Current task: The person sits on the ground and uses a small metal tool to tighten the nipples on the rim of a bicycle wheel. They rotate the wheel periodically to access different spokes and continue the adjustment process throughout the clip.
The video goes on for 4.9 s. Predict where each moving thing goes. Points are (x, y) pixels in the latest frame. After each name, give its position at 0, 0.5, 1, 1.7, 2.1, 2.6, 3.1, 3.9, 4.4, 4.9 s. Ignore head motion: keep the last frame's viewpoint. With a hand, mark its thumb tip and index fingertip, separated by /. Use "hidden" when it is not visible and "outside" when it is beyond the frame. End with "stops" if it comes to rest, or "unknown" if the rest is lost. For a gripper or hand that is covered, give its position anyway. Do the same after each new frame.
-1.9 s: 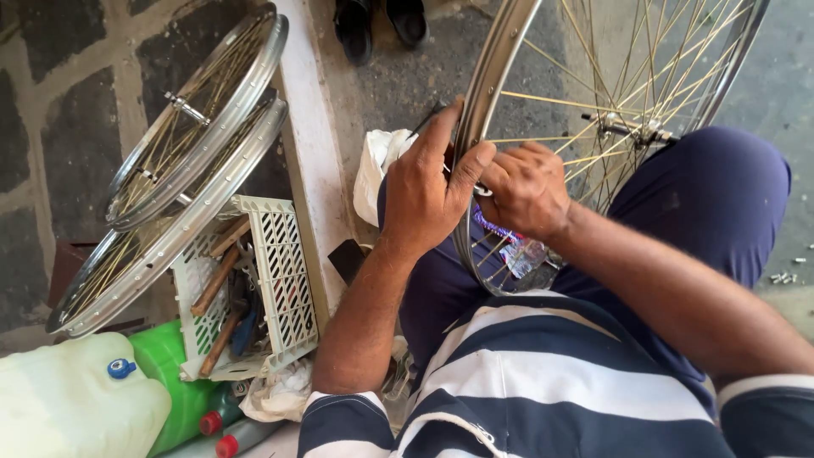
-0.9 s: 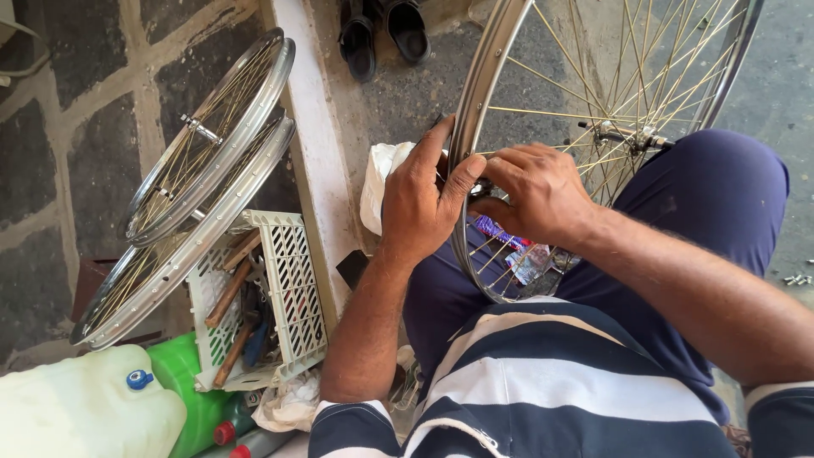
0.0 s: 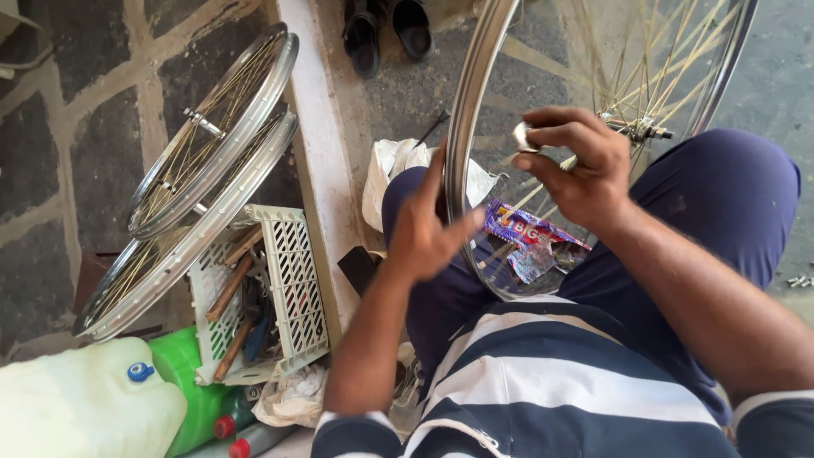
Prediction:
silver bicycle wheel with gold spokes: (618, 126) (623, 128) (611, 128) (626, 123) (632, 127) (635, 131) (637, 132) (630, 134) (623, 130) (607, 133)
small metal spoke wrench: (524, 137) (471, 172) (479, 180) (483, 176) (477, 185) (488, 177) (487, 175) (483, 178) (485, 173) (483, 179)
left hand: (481, 210)/(441, 137) (472, 134)/(456, 83) (482, 135)/(461, 86) (487, 128)/(464, 82) (488, 129)/(463, 85) (491, 135)/(468, 91) stops
right hand: (516, 160)/(533, 137) (475, 184)/(471, 166) (481, 181)/(488, 175) (484, 197)/(480, 164) (487, 188)/(476, 166) (480, 200)/(481, 158) (492, 172)/(481, 155) (486, 179)/(480, 163) (484, 197)/(490, 162) (498, 181)/(491, 169)

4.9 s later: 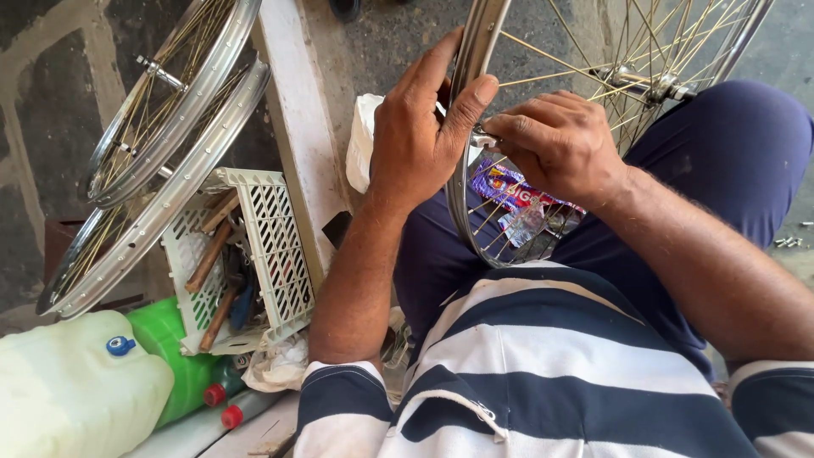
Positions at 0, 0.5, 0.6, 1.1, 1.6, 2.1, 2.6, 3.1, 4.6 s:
silver bicycle wheel with gold spokes: (632, 83) (650, 78) (651, 75) (655, 77) (659, 75) (647, 75) (645, 78) (644, 77) (680, 81)
small metal spoke wrench: (482, 139) (479, 138) (479, 133) (482, 135) (483, 136) (482, 132) (500, 133) (483, 132) (505, 86)
left hand: (491, 88)/(461, 31) (489, 85)/(462, 26) (489, 83)/(461, 24) (493, 83)/(462, 24) (488, 80)/(461, 25) (487, 83)/(456, 23) (490, 87)/(457, 28) (486, 82)/(454, 22) (488, 131)/(458, 70)
right hand: (499, 140)/(491, 126) (478, 131)/(497, 128) (476, 144)/(482, 117) (486, 139)/(493, 135) (476, 132)/(473, 116) (481, 158)/(487, 118) (507, 139)/(502, 122) (478, 164)/(484, 115) (503, 61)/(496, 52)

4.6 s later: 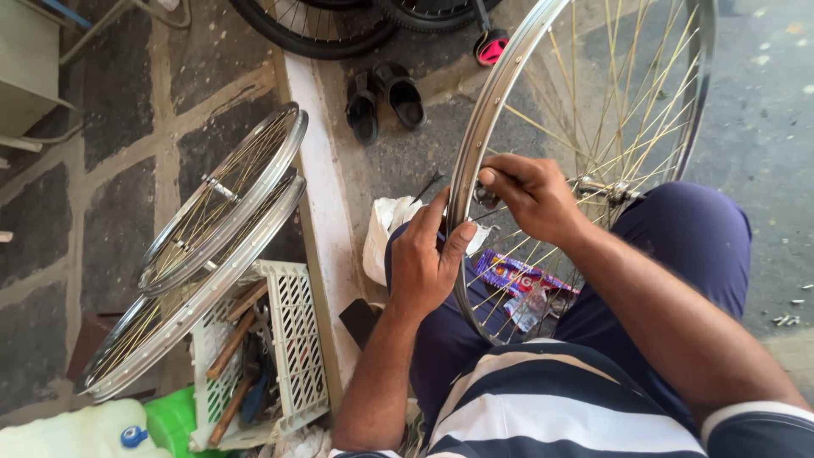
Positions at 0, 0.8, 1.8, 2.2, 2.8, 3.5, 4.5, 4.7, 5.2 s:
silver bicycle wheel with gold spokes: (598, 191) (601, 191) (578, 191) (564, 181) (561, 184) (564, 187) (562, 189) (557, 189) (563, 187)
small metal spoke wrench: (486, 195) (484, 193) (544, 184) (499, 208) (467, 216) (484, 207) (466, 229) (470, 232) (482, 230)
left hand: (472, 226)/(449, 186) (476, 225)/(453, 186) (481, 308)/(449, 260) (436, 176)/(429, 143) (444, 187)/(436, 153) (482, 294)/(433, 234) (450, 226)/(435, 185) (451, 229)/(436, 187) (459, 229)/(445, 194)
right hand: (482, 178)/(478, 172) (480, 192)/(499, 191) (538, 204)/(550, 191) (494, 224)/(504, 204) (456, 206)/(450, 194) (482, 226)/(495, 210) (463, 222)/(470, 226) (471, 248)/(473, 230) (486, 252)/(477, 226)

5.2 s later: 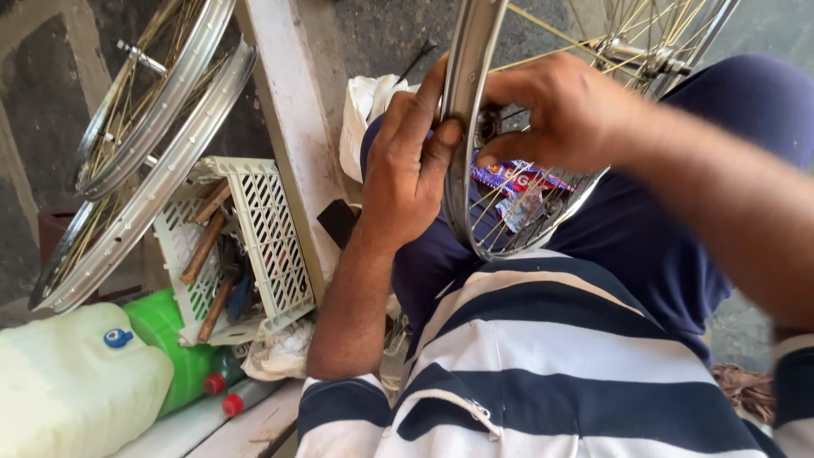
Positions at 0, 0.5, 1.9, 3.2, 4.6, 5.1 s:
silver bicycle wheel with gold spokes: (626, 57) (650, 46) (648, 51) (654, 58) (639, 47) (641, 48)
small metal spoke wrench: (488, 123) (477, 128) (577, 7) (494, 125) (470, 97) (468, 91)
left hand: (458, 124)/(440, 68) (449, 117)/(437, 49) (481, 190)/(431, 71) (492, 157)/(446, 57) (463, 160)/(413, 20) (484, 162)/(418, 24)
right hand: (491, 154)/(481, 116) (478, 147)/(481, 118) (559, 50)/(576, 2) (506, 135)/(475, 91) (462, 90)/(447, 70) (462, 110)/(463, 85)

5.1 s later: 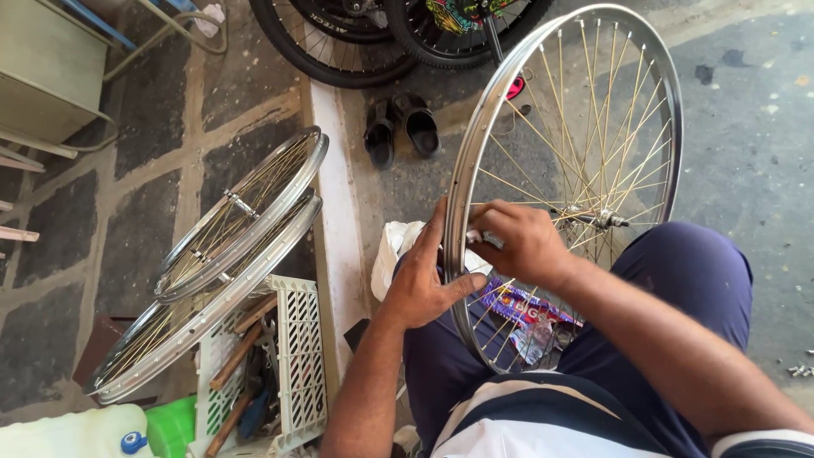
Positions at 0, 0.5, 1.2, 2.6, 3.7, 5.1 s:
small metal spoke wrench: (474, 235) (479, 237) (478, 241) (501, 177) (504, 179) (487, 271)
left hand: (485, 281)/(442, 196) (491, 280)/(445, 195) (495, 280)/(445, 197) (498, 284)/(450, 202) (478, 272)/(457, 215) (463, 227)/(444, 181)
right hand: (470, 248)/(471, 232) (479, 253)/(463, 228) (475, 257)/(471, 238) (500, 150)/(486, 156) (502, 189)/(485, 176) (492, 272)/(478, 256)

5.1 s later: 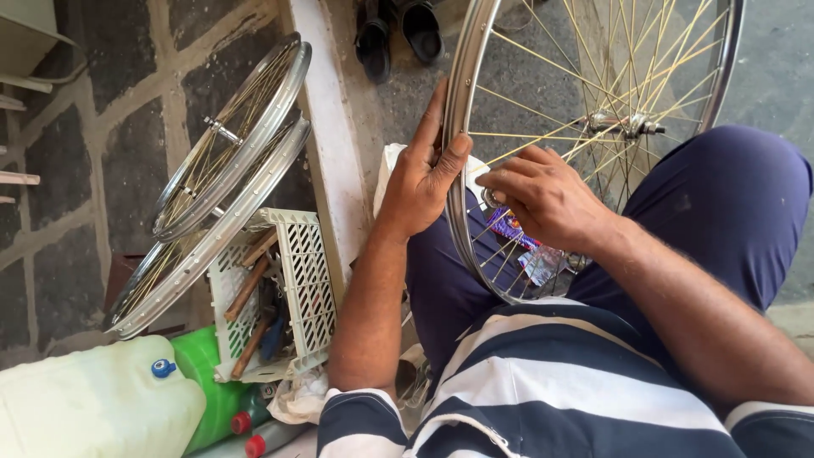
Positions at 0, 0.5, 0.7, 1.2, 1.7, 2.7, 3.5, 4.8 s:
silver bicycle wheel with gold spokes: (608, 125) (606, 125) (601, 126) (600, 126) (602, 128) (593, 122) (590, 130) (579, 136)
small metal spoke wrench: (493, 197) (477, 207) (479, 205) (484, 208) (509, 195) (509, 228) (494, 248) (466, 203)
left hand: (464, 145)/(441, 88) (452, 139)/(443, 85) (449, 142)/(441, 89) (465, 149)/(443, 98) (476, 188)/(447, 137) (480, 86)/(461, 77) (499, 127)/(478, 100) (469, 114)/(436, 32)
right hand: (499, 198)/(483, 180) (474, 207)/(487, 202) (478, 230)/(468, 190) (481, 233)/(476, 200) (518, 200)/(510, 183) (519, 248)/(515, 230) (494, 258)/(487, 244) (463, 218)/(471, 207)

